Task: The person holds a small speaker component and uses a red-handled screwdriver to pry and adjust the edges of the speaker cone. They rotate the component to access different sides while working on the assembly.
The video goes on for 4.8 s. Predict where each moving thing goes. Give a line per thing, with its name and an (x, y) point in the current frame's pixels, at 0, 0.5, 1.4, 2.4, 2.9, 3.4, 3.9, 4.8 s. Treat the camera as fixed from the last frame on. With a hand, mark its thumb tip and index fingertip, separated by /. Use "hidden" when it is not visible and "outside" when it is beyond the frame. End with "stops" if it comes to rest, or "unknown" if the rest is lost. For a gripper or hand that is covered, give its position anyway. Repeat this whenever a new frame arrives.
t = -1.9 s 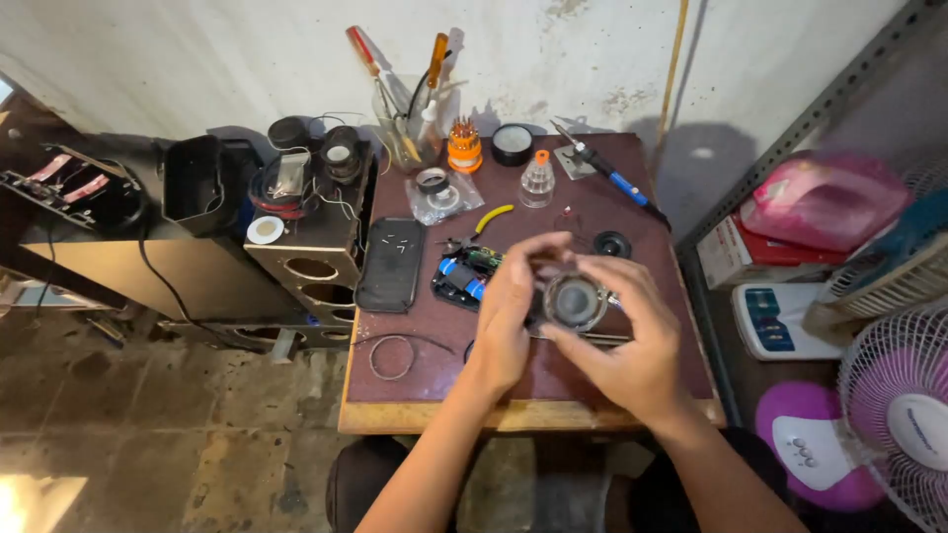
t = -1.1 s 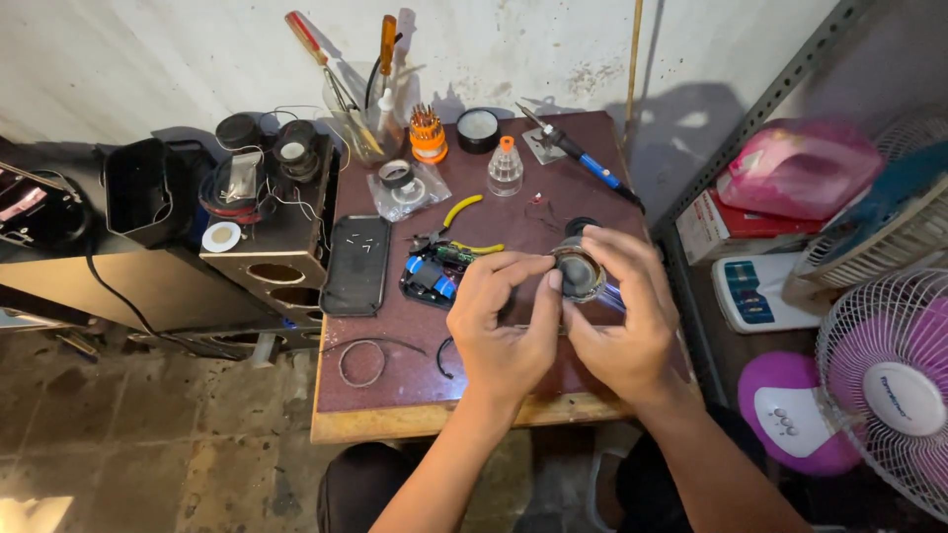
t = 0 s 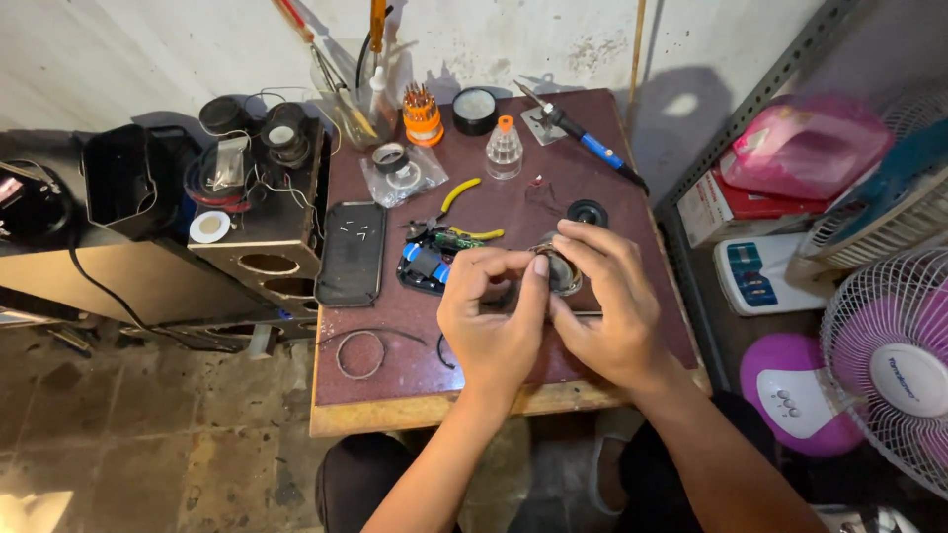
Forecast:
small round speaker driver with metal rim: (557, 271) (541, 277) (573, 259) (560, 268) (552, 273) (541, 278) (546, 273) (574, 258)
left hand: (542, 257)/(533, 256) (519, 260)/(518, 269) (476, 237)/(471, 241) (534, 262)/(533, 254) (527, 261)/(531, 255) (519, 263)/(518, 269) (517, 264)/(518, 267) (451, 245)/(466, 259)
right hand: (545, 269)/(557, 242) (535, 280)/(538, 246) (540, 275)/(586, 226) (535, 276)/(563, 233) (548, 276)/(548, 236) (543, 280)/(537, 243) (534, 285)/(545, 236) (544, 274)/(579, 221)

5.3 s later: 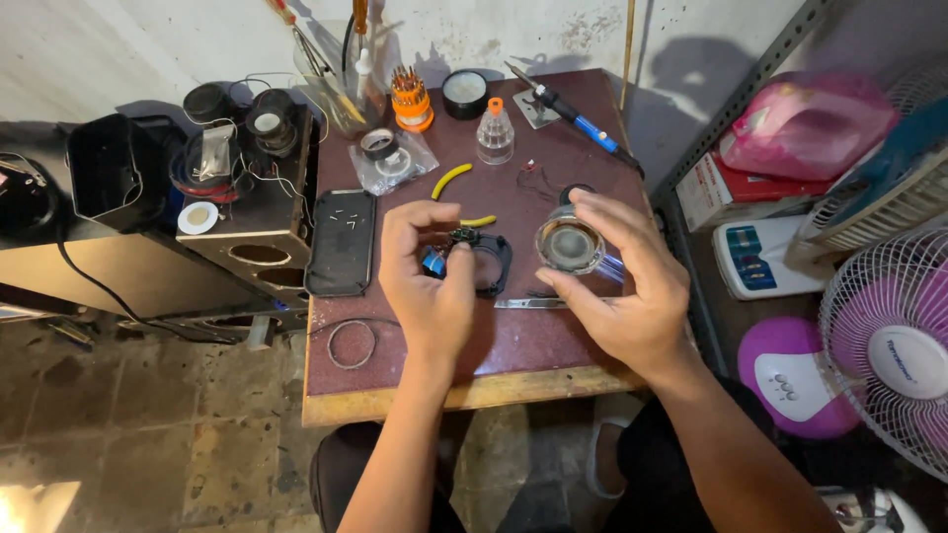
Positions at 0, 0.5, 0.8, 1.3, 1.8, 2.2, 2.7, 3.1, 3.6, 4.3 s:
small round speaker driver with metal rim: (569, 244) (566, 248) (565, 250) (563, 251) (547, 260) (547, 260) (548, 255) (547, 256) (558, 247) (579, 258)
left hand: (459, 236)/(453, 214) (531, 257)/(538, 239) (533, 249)/(542, 234) (527, 251)/(550, 234) (523, 247)/(530, 242) (520, 243)/(523, 239) (519, 239)/(520, 243) (519, 241)/(521, 244) (496, 234)/(504, 241) (418, 244)/(379, 227)
right hand: (533, 263)/(576, 209) (544, 257)/(567, 211) (547, 257)/(562, 215) (549, 258)/(556, 217) (542, 262)/(538, 227) (543, 265)/(541, 224) (539, 272)/(544, 220) (531, 279)/(545, 221) (531, 279)/(561, 216) (539, 292)/(587, 223)

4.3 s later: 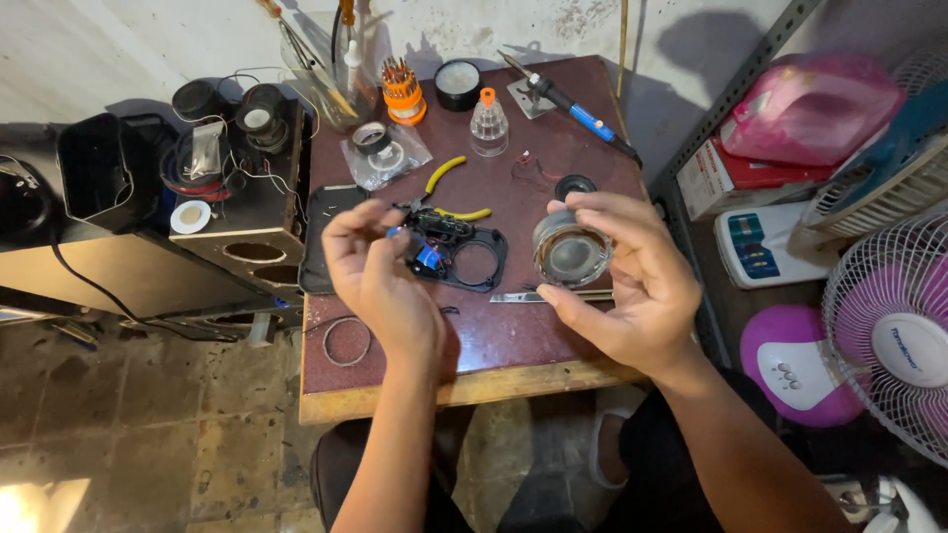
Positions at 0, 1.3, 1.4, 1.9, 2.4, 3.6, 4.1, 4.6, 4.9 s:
small round speaker driver with metal rim: (572, 252) (520, 278) (519, 280) (520, 279) (527, 281) (511, 275) (517, 273) stops
left hand: (409, 240)/(369, 224) (489, 233)/(545, 252) (489, 233)/(545, 253) (490, 230)/(545, 252) (502, 229)/(549, 262) (478, 223)/(537, 253) (489, 226)/(518, 278) (490, 224)/(508, 288) (493, 223)/(509, 287)
right hand: (532, 287)/(579, 215) (532, 266)/(530, 263) (531, 266)/(529, 264) (532, 270)/(528, 271) (543, 265)/(543, 267) (530, 290)/(522, 290) (528, 297)/(527, 296) (526, 293)/(532, 300) (532, 280)/(534, 294)

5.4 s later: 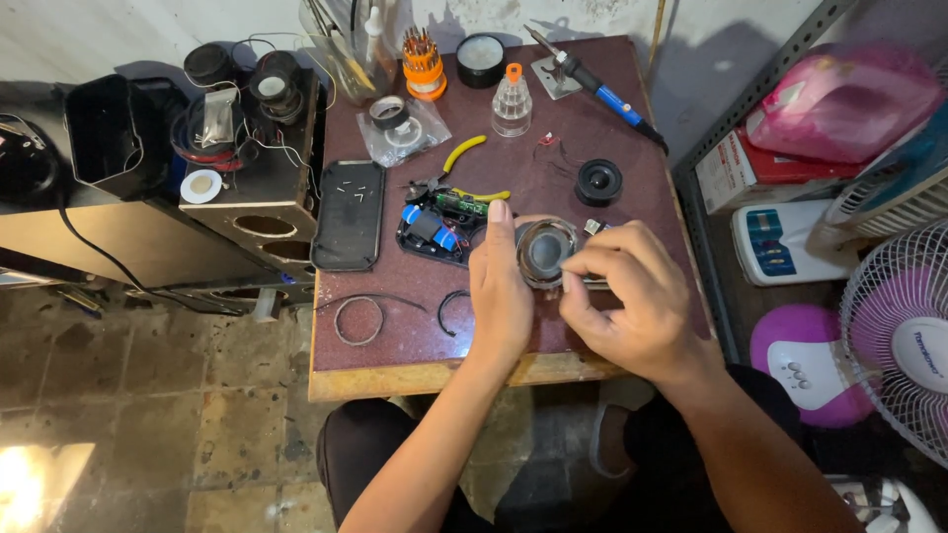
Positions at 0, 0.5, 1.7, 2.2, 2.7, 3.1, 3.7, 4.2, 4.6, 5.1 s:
small round speaker driver with metal rim: (545, 252) (539, 251) (543, 249) (570, 229) (582, 235) (579, 228) (567, 225) (575, 229) (586, 233) (587, 236)
left hand: (492, 203)/(565, 230) (485, 203)/(568, 220) (480, 208)/(557, 201) (521, 224)/(555, 188) (581, 246)/(584, 184) (581, 249)/(572, 179) (572, 244)/(560, 177) (577, 254)/(574, 187) (577, 256)/(587, 191) (578, 259)/(590, 193)
right hand: (572, 262)/(565, 265) (586, 252)/(584, 255) (615, 250)/(628, 250) (561, 280)/(604, 198) (574, 256)/(606, 206) (577, 254)/(606, 198) (579, 250)/(585, 207) (611, 238)/(605, 219) (605, 226)/(609, 228) (623, 221)/(620, 228)

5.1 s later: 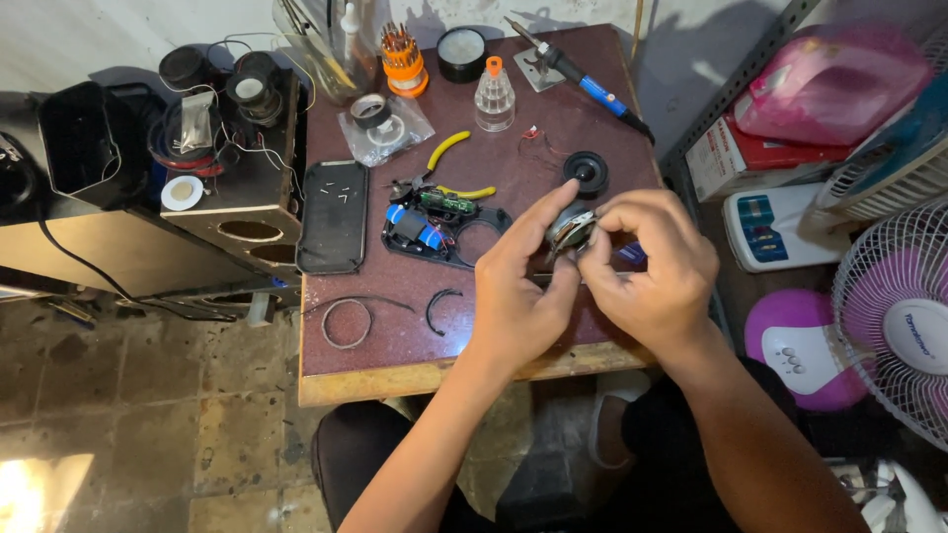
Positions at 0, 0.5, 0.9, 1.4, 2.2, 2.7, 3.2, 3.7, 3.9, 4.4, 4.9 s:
small round speaker driver with metal rim: (570, 231) (566, 229) (558, 225) (560, 224) (567, 228) (560, 227) (562, 230) (581, 250) (586, 256) (591, 247) (570, 237)
left hand: (562, 254)/(571, 187) (563, 251)/(557, 180) (563, 246)/(548, 175) (561, 253)/(552, 186) (560, 257)/(564, 184) (564, 247)/(549, 177) (564, 252)/(554, 183) (582, 274)/(583, 205) (580, 279)/(584, 210) (565, 239)/(578, 195) (527, 211)/(586, 180)
right hand: (606, 215)/(603, 222) (610, 215)/(611, 225) (635, 201)/(643, 192) (585, 216)/(583, 213) (593, 219)/(590, 225) (627, 217)/(630, 224) (619, 206)/(608, 195) (594, 220)/(591, 212) (598, 217)/(593, 221) (613, 207)/(609, 215) (643, 189)/(629, 211)

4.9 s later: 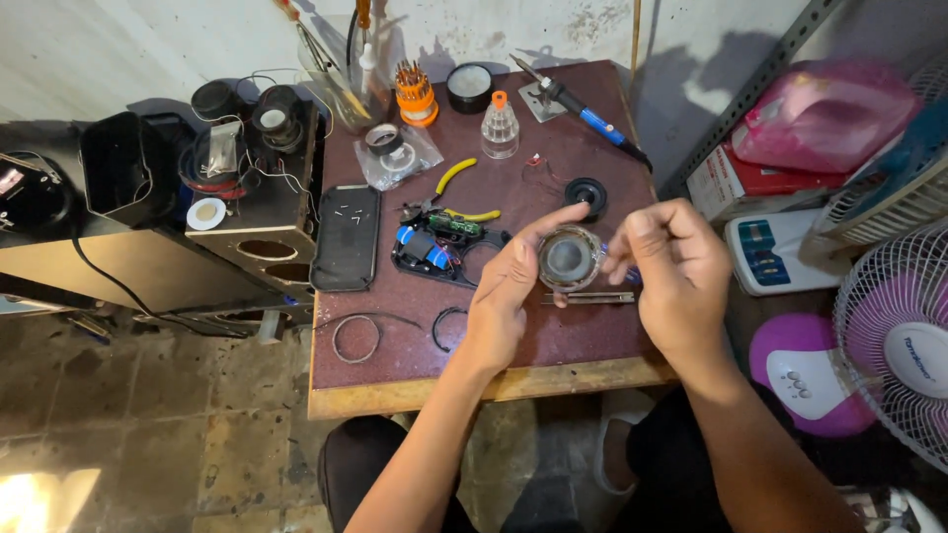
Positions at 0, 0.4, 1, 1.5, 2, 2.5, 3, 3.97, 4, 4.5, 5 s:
small round speaker driver with metal rim: (567, 258) (534, 244) (372, 255) (376, 245) (389, 237) (435, 245) (443, 251) (452, 263) (454, 264) (461, 264) (453, 267)
small red-handled screwdriver: hidden hidden hidden hidden (462, 8) (517, 256) (502, 260) (511, 266) (513, 267) (518, 260) (508, 267)
left hand: (527, 233)/(582, 205) (497, 222)/(533, 191) (301, 241)/(380, 218) (319, 218)/(387, 211) (347, 218)/(395, 203) (401, 237)/(430, 212) (409, 239)/(425, 224) (396, 228)/(427, 243) (398, 228)/(429, 243) (410, 227)/(437, 247) (396, 229)/(427, 249)
right hand: (636, 214)/(624, 234) (595, 234)/(594, 231) (423, 117)/(429, 93) (420, 69)/(427, 77) outside (509, 205)/(499, 226) (482, 256)/(472, 247) (492, 263)/(482, 249) (493, 262)/(483, 249) (498, 257)/(490, 246) (492, 271)/(478, 252)

